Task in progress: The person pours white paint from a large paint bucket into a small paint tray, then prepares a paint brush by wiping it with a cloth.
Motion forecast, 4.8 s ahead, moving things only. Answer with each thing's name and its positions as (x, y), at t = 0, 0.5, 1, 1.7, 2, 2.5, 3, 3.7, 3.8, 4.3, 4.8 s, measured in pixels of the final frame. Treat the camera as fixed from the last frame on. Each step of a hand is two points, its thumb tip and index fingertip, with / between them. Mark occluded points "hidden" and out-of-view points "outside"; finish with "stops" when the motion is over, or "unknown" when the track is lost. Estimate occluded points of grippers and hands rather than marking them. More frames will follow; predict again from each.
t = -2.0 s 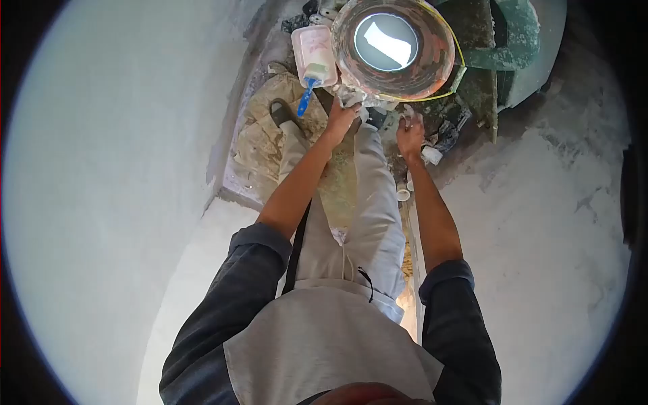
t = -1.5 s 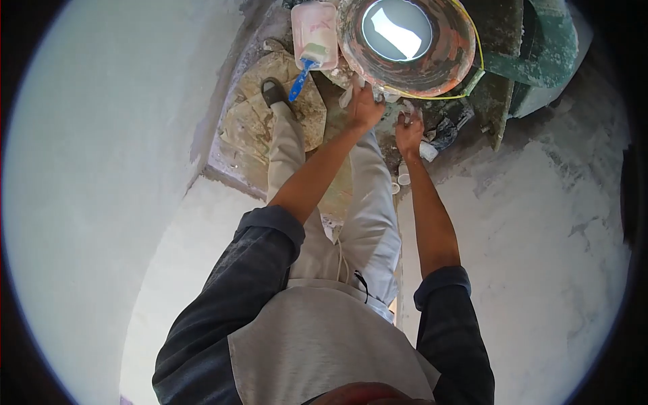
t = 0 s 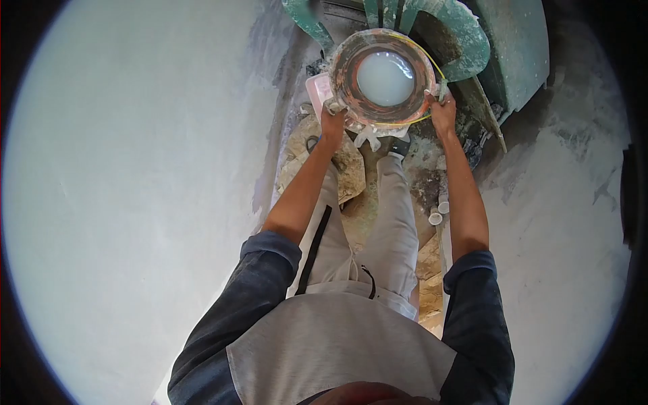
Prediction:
paint-stained bucket with yellow handle: (383, 79) (379, 93) (316, 85) (284, 82) (282, 81) (276, 84) (275, 83) stops
left hand: (346, 108)/(339, 98) (346, 131)/(340, 120) (335, 132)/(325, 120) (322, 124)/(315, 116) (320, 122)/(316, 115) (315, 119)/(312, 109) (317, 115)/(318, 110) (315, 117)/(316, 109) (315, 116)/(317, 109) (314, 118)/(316, 110) (317, 117)/(321, 114)
right hand: (427, 92)/(432, 85) (432, 103)/(439, 95) (391, 86)/(402, 76) (362, 80)/(378, 72) (353, 76)/(369, 69) (340, 76)/(356, 68) (331, 74)/(348, 65) (326, 75)/(343, 64) stops

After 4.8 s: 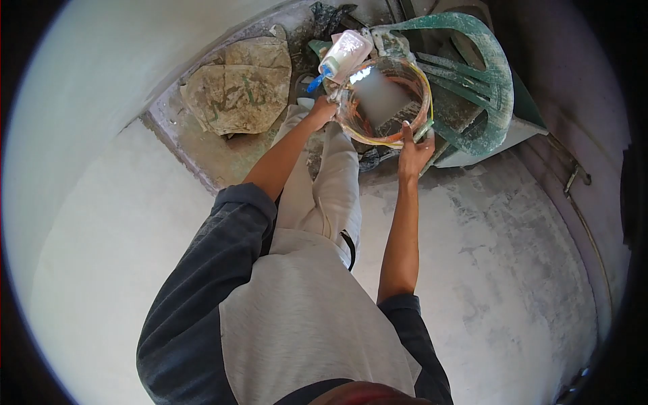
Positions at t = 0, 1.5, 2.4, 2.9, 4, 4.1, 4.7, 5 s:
paint-stained bucket with yellow handle: (385, 101) (391, 108) (392, 101) (386, 96) (387, 95) (391, 99) (406, 111) (404, 98)
left hand: (337, 102)/(341, 102) (348, 109)/(345, 98) (347, 107)/(348, 99) (342, 105)/(346, 99) (342, 101)/(340, 93) (345, 103)/(338, 93) (367, 114)/(356, 92) (369, 99)/(360, 76)
right hand: (406, 122)/(417, 120) (419, 140)/(425, 141) (420, 130)/(431, 129) (411, 119)/(423, 120) (411, 118)/(424, 118) (417, 124)/(428, 124) (434, 146)/(440, 147) (432, 133)/(436, 134)

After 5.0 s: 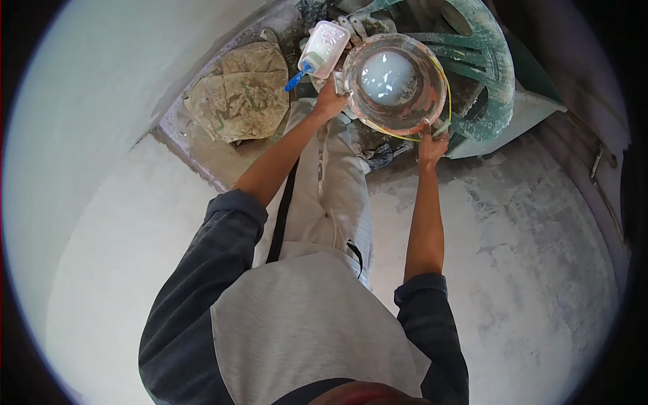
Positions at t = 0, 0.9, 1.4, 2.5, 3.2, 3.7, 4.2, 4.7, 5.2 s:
paint-stained bucket with yellow handle: (395, 85) (393, 81) (413, 86) stops
small pink paint tray: (324, 49) (324, 49) (324, 49) (327, 48) (319, 58) (453, 241) (476, 313) (475, 334) (445, 316)
blue-handled paint brush: (302, 73) (302, 73) (302, 73) (302, 73) (295, 112) (354, 295) (414, 393) (452, 398) (430, 403)
left hand: (349, 91)/(338, 68) (340, 71)/(327, 59) (287, 70)/(286, 66) (306, 50)/(305, 46) (263, 37)/(293, 38) (396, 201)/(477, 185) (459, 328)/(506, 288) (449, 350)/(503, 320) (405, 325)/(456, 294)
right hand: (427, 120)/(433, 120) (421, 120)/(424, 118) (419, 136)/(413, 137) (328, 76)/(338, 73) (339, 107)/(352, 90) (433, 328)/(449, 320) (406, 398)/outside (451, 397)/(462, 401) (431, 403)/outside

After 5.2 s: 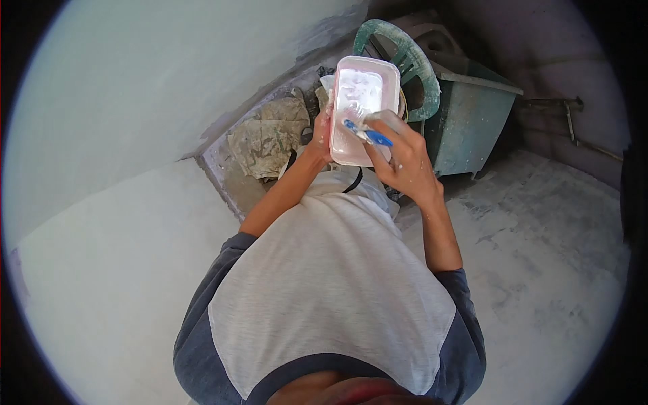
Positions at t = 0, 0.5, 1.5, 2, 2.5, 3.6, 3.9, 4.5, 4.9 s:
small pink paint tray: (364, 111) (303, 105) (200, 111) (203, 112) (213, 119) (210, 127) (208, 119) (209, 121) (204, 117)
blue-handled paint brush: (366, 134) (288, 102) (188, 116) (194, 124) (199, 134) (187, 141) (196, 139) (186, 138) (191, 141)
left hand: (331, 96)/(359, 91) (281, 87)/(312, 83) (203, 99)/(219, 95) (203, 100)/(223, 94) (210, 104)/(233, 100) (207, 109)/(228, 106) (205, 104)/(228, 101) (205, 104)/(226, 101) (200, 103)/(222, 99)
right hand: (371, 141)/(370, 120) (286, 112)/(285, 98) (189, 116)/(187, 110) (196, 123)/(195, 117) (198, 134)/(199, 128) (183, 142)/(184, 139) (197, 138)/(196, 133) (185, 140)/(185, 134) (190, 143)/(190, 137)

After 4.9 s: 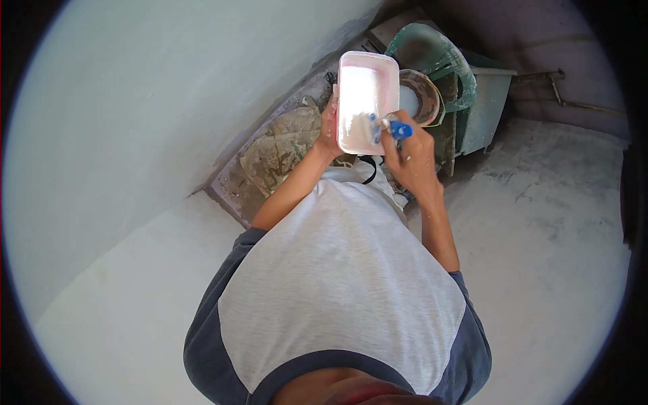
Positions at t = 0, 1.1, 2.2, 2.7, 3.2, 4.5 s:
small pink paint tray: (368, 103) (369, 107) (374, 105) (385, 107) (391, 114) (467, 114)
blue-handled paint brush: (384, 129) (370, 136) (372, 112) (388, 101) (398, 101) (503, 122)
left hand: (331, 90)/(368, 86) (331, 92)/(367, 87) (341, 88)/(372, 87) (353, 87)/(382, 88) (362, 90)/(390, 93) (450, 91)/(465, 94)
right hand: (386, 130)/(389, 122) (372, 137)/(375, 127) (374, 119)/(376, 106) (390, 107)/(394, 101) (398, 104)/(402, 96) (503, 128)/(506, 113)

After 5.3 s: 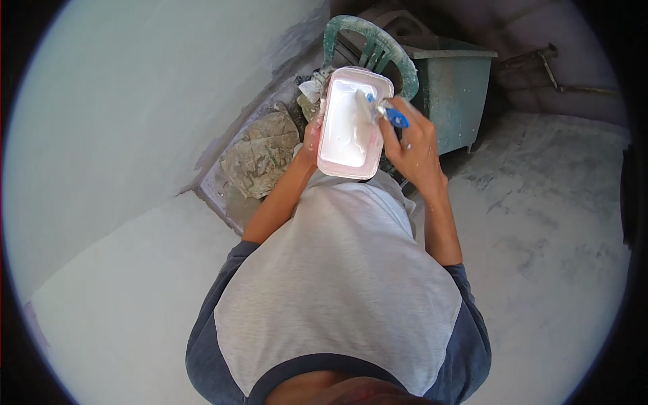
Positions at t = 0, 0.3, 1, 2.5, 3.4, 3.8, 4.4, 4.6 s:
small pink paint tray: (354, 123) (361, 127) (357, 123) (369, 136) (361, 133) (360, 127) (369, 134) (365, 131)
blue-handled paint brush: (382, 109) (374, 106) (379, 113) (400, 133) (369, 121) (354, 150) (373, 142) (386, 151)
left hand: (321, 106)/(349, 102) (325, 108)/(353, 105) (325, 104)/(354, 101) (338, 114)/(367, 114) (325, 113)/(354, 109) (324, 114)/(355, 108) (333, 115)/(365, 112) (330, 114)/(363, 113)
right hand: (385, 120)/(388, 99) (375, 118)/(375, 97) (380, 123)/(383, 104) (400, 139)/(405, 123) (370, 132)/(375, 111) (353, 159)/(356, 140) (372, 152)/(376, 136) (385, 156)/(389, 140)

